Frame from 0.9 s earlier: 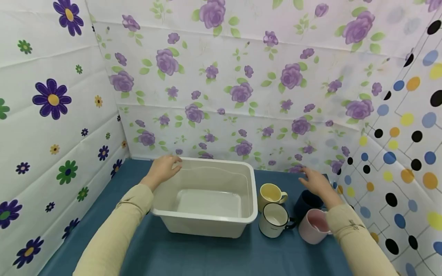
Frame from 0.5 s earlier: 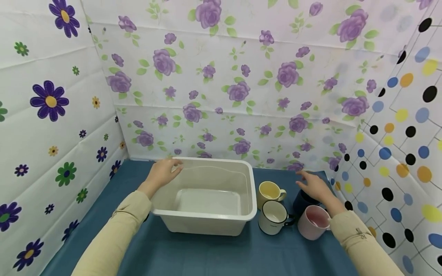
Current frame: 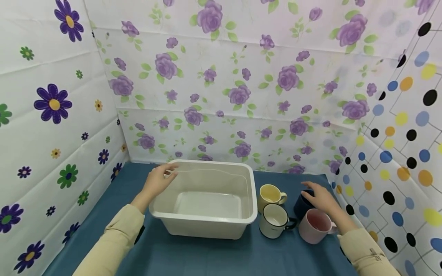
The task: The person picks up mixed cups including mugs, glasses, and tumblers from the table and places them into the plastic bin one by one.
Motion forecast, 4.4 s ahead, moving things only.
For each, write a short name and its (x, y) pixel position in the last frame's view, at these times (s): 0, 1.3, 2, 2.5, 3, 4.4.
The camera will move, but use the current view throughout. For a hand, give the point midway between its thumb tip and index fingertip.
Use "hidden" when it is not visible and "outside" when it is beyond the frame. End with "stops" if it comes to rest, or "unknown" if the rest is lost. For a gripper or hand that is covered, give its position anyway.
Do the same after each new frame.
left hand: (177, 168) (154, 176) (158, 183) stops
right hand: (296, 186) (304, 207) (305, 214) (305, 216) stops

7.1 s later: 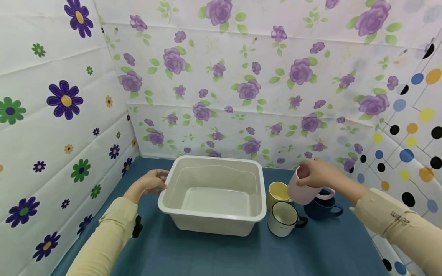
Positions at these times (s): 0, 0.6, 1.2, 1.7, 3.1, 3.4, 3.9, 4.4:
pink mug: (304, 186) (283, 179) (263, 178) (247, 179) (217, 188) (212, 190) (204, 194) (197, 196)
right hand: (293, 173) (271, 168) (250, 168) (233, 168) (207, 180) (202, 182) (194, 188) (188, 188)

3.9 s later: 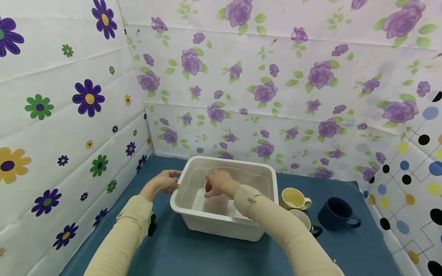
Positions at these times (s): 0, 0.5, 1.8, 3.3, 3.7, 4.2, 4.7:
pink mug: (215, 195) (209, 197) (205, 191) stops
right hand: (206, 188) (200, 189) (198, 187) (210, 190) (212, 190) (219, 193) (223, 197)

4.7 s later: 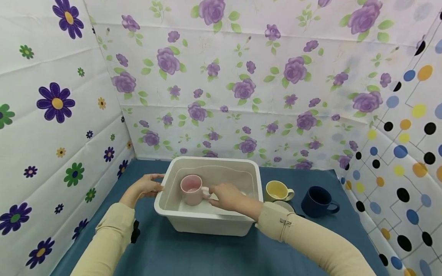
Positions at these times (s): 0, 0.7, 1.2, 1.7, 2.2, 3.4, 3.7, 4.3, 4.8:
white mug with black rim and handle: (283, 207) (283, 207) (283, 207) (283, 207) (283, 207) (283, 207) (283, 207) (279, 220) (281, 221)
right hand: (207, 196) (215, 197) (232, 198) (253, 200) (265, 201) (267, 209) stops

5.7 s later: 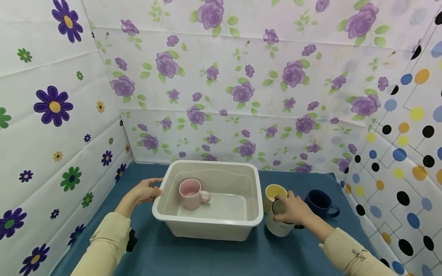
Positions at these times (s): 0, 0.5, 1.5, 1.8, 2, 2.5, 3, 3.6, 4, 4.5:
white mug with black rim and handle: (280, 219) (283, 213) (284, 203) (284, 195) (283, 190) (278, 181) (267, 175) (245, 176) (236, 178) (229, 181)
right hand: (270, 207) (272, 202) (272, 191) (272, 183) (271, 178) (264, 169) (253, 162) (232, 166) (222, 166) (217, 170)

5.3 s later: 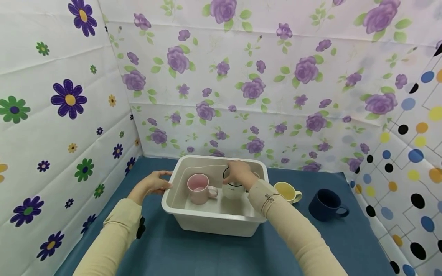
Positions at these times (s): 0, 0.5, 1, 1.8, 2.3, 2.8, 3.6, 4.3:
white mug with black rim and handle: (233, 185) (233, 186) (231, 188) (231, 193) stops
right hand: (224, 175) (223, 176) (221, 178) (222, 184) stops

